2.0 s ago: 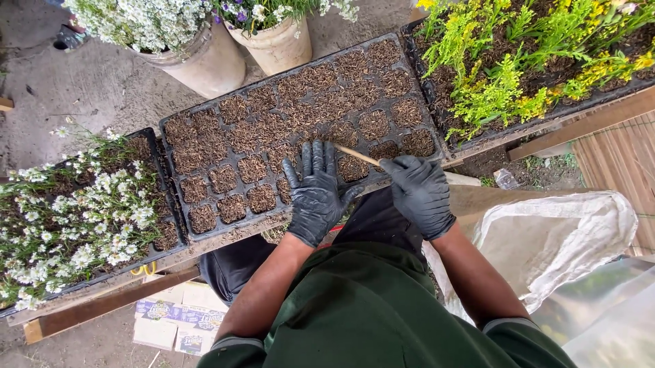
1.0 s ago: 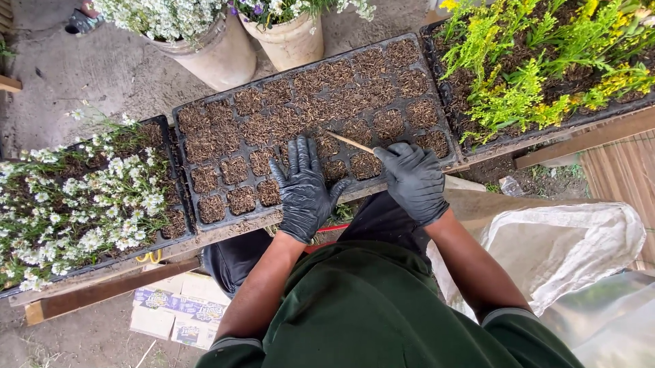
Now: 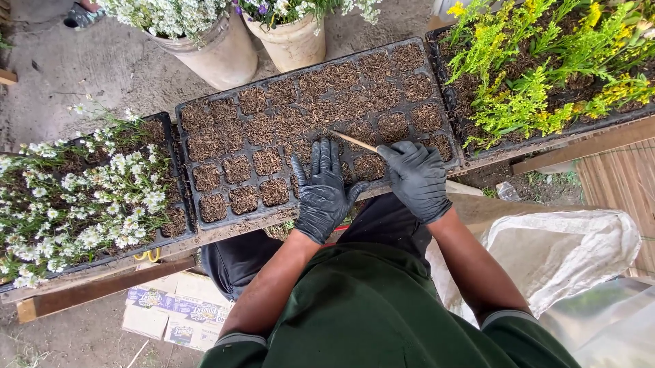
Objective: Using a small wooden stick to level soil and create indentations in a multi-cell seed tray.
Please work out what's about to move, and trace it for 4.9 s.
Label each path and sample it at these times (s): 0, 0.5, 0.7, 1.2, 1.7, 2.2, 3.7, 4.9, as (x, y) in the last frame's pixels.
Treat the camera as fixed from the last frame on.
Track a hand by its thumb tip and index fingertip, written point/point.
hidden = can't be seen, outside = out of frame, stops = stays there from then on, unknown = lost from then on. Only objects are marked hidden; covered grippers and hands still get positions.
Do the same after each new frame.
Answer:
small wooden stick: (356, 142) (349, 137) (352, 145) (351, 158) (346, 154) (339, 155) (331, 157) (324, 137)
left hand: (369, 184)/(335, 145) (366, 187)/(330, 147) (361, 188)/(325, 150) (351, 197)/(318, 160) (347, 192)/(311, 154) (344, 187)/(310, 149) (341, 197)/(303, 161) (326, 187)/(290, 152)
right hand: (376, 157)/(384, 142) (368, 151)/(379, 139) (375, 155)/(380, 140) (393, 169)/(389, 152) (381, 162)/(379, 147) (370, 163)/(371, 150) (358, 173)/(355, 156) (364, 147)/(348, 135)

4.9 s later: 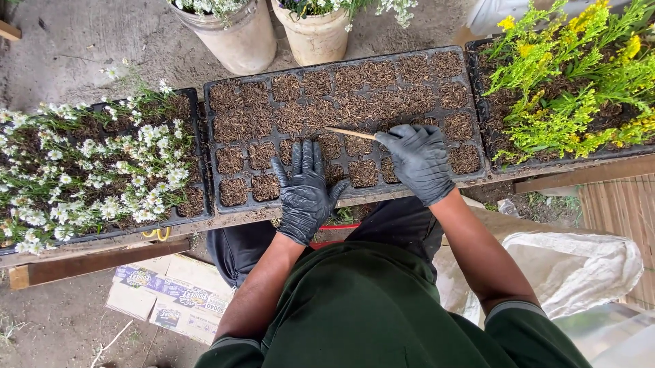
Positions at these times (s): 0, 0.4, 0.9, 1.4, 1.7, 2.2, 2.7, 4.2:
small wooden stick: (353, 133) (348, 132) (348, 138) (343, 133) (333, 140) (351, 145) (348, 155) (364, 141)
left hand: (350, 183)/(317, 144) (356, 184)/(325, 146) (353, 183)/(322, 145) (351, 184)/(321, 145) (347, 184)/(318, 147) (341, 187)/(306, 147) (341, 187)/(304, 145) (368, 181)/(336, 139)
right hand: (393, 147)/(378, 134) (389, 146)/(372, 136) (388, 147)/(371, 137) (380, 139)/(377, 130) (371, 145)/(359, 135) (385, 153)/(375, 138) (382, 164)/(381, 146) (400, 158)/(393, 143)

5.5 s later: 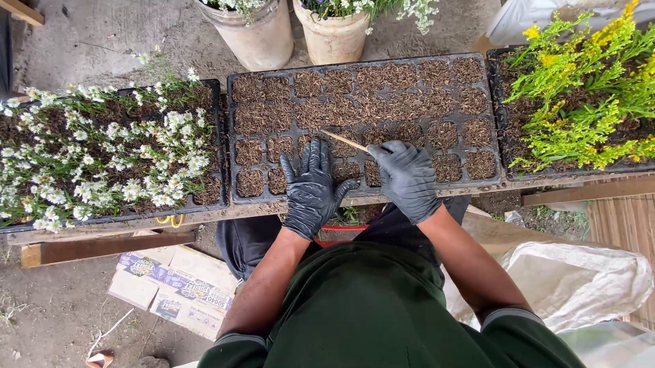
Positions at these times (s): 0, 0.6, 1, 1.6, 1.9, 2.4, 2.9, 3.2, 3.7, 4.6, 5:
small wooden stick: (347, 141) (339, 141) (340, 145) (331, 144) (306, 164) (292, 130) (302, 142) (318, 140) (288, 148) (268, 131) (284, 121)
left hand: (358, 182)/(326, 144) (354, 180)/(318, 143) (357, 182)/(319, 142) (353, 183)/(317, 144) (316, 193)/(274, 160) (309, 186)/(271, 156) (309, 180)/(273, 149) (320, 181)/(285, 148) (311, 186)/(270, 154) (295, 173)/(255, 145) (294, 170)/(254, 141)
right hand: (383, 163)/(368, 146) (376, 159)/(359, 145) (379, 165)/(361, 151) (359, 161)/(362, 142) (348, 174)/(329, 165) (333, 138)/(317, 129) (340, 144)/(330, 134) (358, 151)/(341, 142) (329, 153)/(317, 145) (307, 137)/(290, 131) (327, 136)/(307, 125)

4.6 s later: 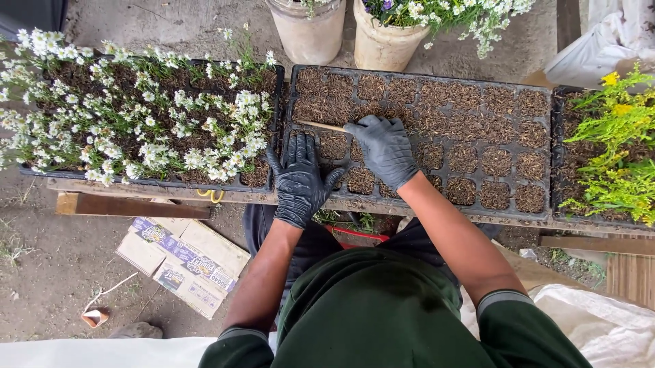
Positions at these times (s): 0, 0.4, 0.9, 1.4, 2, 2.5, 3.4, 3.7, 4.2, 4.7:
small wooden stick: (323, 126) (339, 118) (345, 117) (352, 117) (337, 109) (326, 111) (348, 113) (361, 108) stops
left hand: (344, 172)/(309, 137) (345, 169)/(310, 133) (349, 165)/(318, 129) (353, 150)/(327, 112) (345, 150)/(317, 113) (343, 150)/(313, 113) (344, 144)/(316, 104) (345, 148)/(316, 106) (353, 145)/(327, 102) (353, 146)/(325, 104)
right hand: (361, 138)/(345, 130) (379, 141)/(362, 127) (383, 142)/(366, 126) (389, 145)/(371, 127) (374, 133)/(357, 119) (361, 127)/(344, 117) (387, 138)/(369, 122) (397, 137)/(380, 118) stops

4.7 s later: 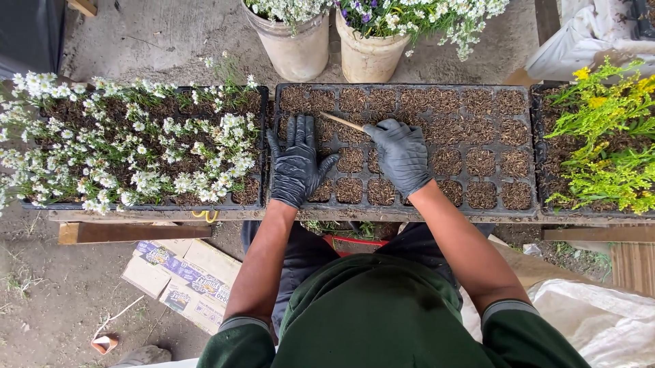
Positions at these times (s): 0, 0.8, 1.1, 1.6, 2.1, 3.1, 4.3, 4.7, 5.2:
small wooden stick: (345, 122) (336, 118) (334, 116) (346, 117) (353, 129) (354, 144) (362, 134) (344, 147) (343, 150)
left hand: (339, 157)/(309, 118) (341, 161)/(315, 124) (338, 160)/(312, 123) (343, 161)/(318, 121) (352, 163)/(327, 126) (351, 163)/(326, 124) (355, 159)/(327, 120) (345, 168)/(306, 129) (339, 175)/(302, 134)
right hand: (384, 145)/(364, 131) (375, 134)/(358, 124) (373, 133)/(355, 121) (381, 141)/(368, 126) (389, 153)/(374, 136) (391, 169)/(374, 153) (397, 165)/(383, 145) (387, 170)/(368, 155) (383, 162)/(365, 152)

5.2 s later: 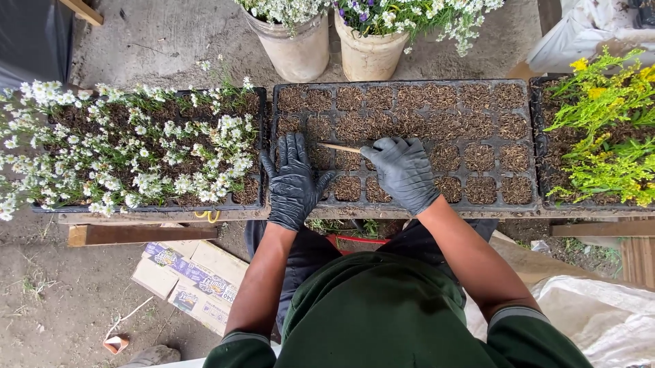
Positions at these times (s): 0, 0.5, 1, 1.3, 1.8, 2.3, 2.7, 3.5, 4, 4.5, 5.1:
small wooden stick: (341, 148) (349, 132) (377, 122) (373, 125) (376, 131) (384, 139) (386, 142) (379, 140) (375, 147) (369, 151) (382, 147)
left hand: (337, 174)/(300, 134) (353, 169)/(325, 126) (362, 158)/(331, 115) (369, 159)/(343, 116) (370, 159)/(347, 118) (371, 161)/(347, 118) (378, 166)/(358, 122) (372, 164)/(350, 121) (370, 164)/(347, 121) (362, 164)/(336, 122) (367, 166)/(343, 122)
right hand: (382, 159)/(362, 151) (388, 152)/(371, 138) (414, 149)/(399, 132) (410, 152)/(394, 135) (409, 160)/(396, 141) (419, 169)/(404, 152) (417, 171)/(405, 153) (411, 165)/(398, 151) (398, 168)/(401, 157) (398, 169)/(399, 156) (416, 174)/(404, 158)

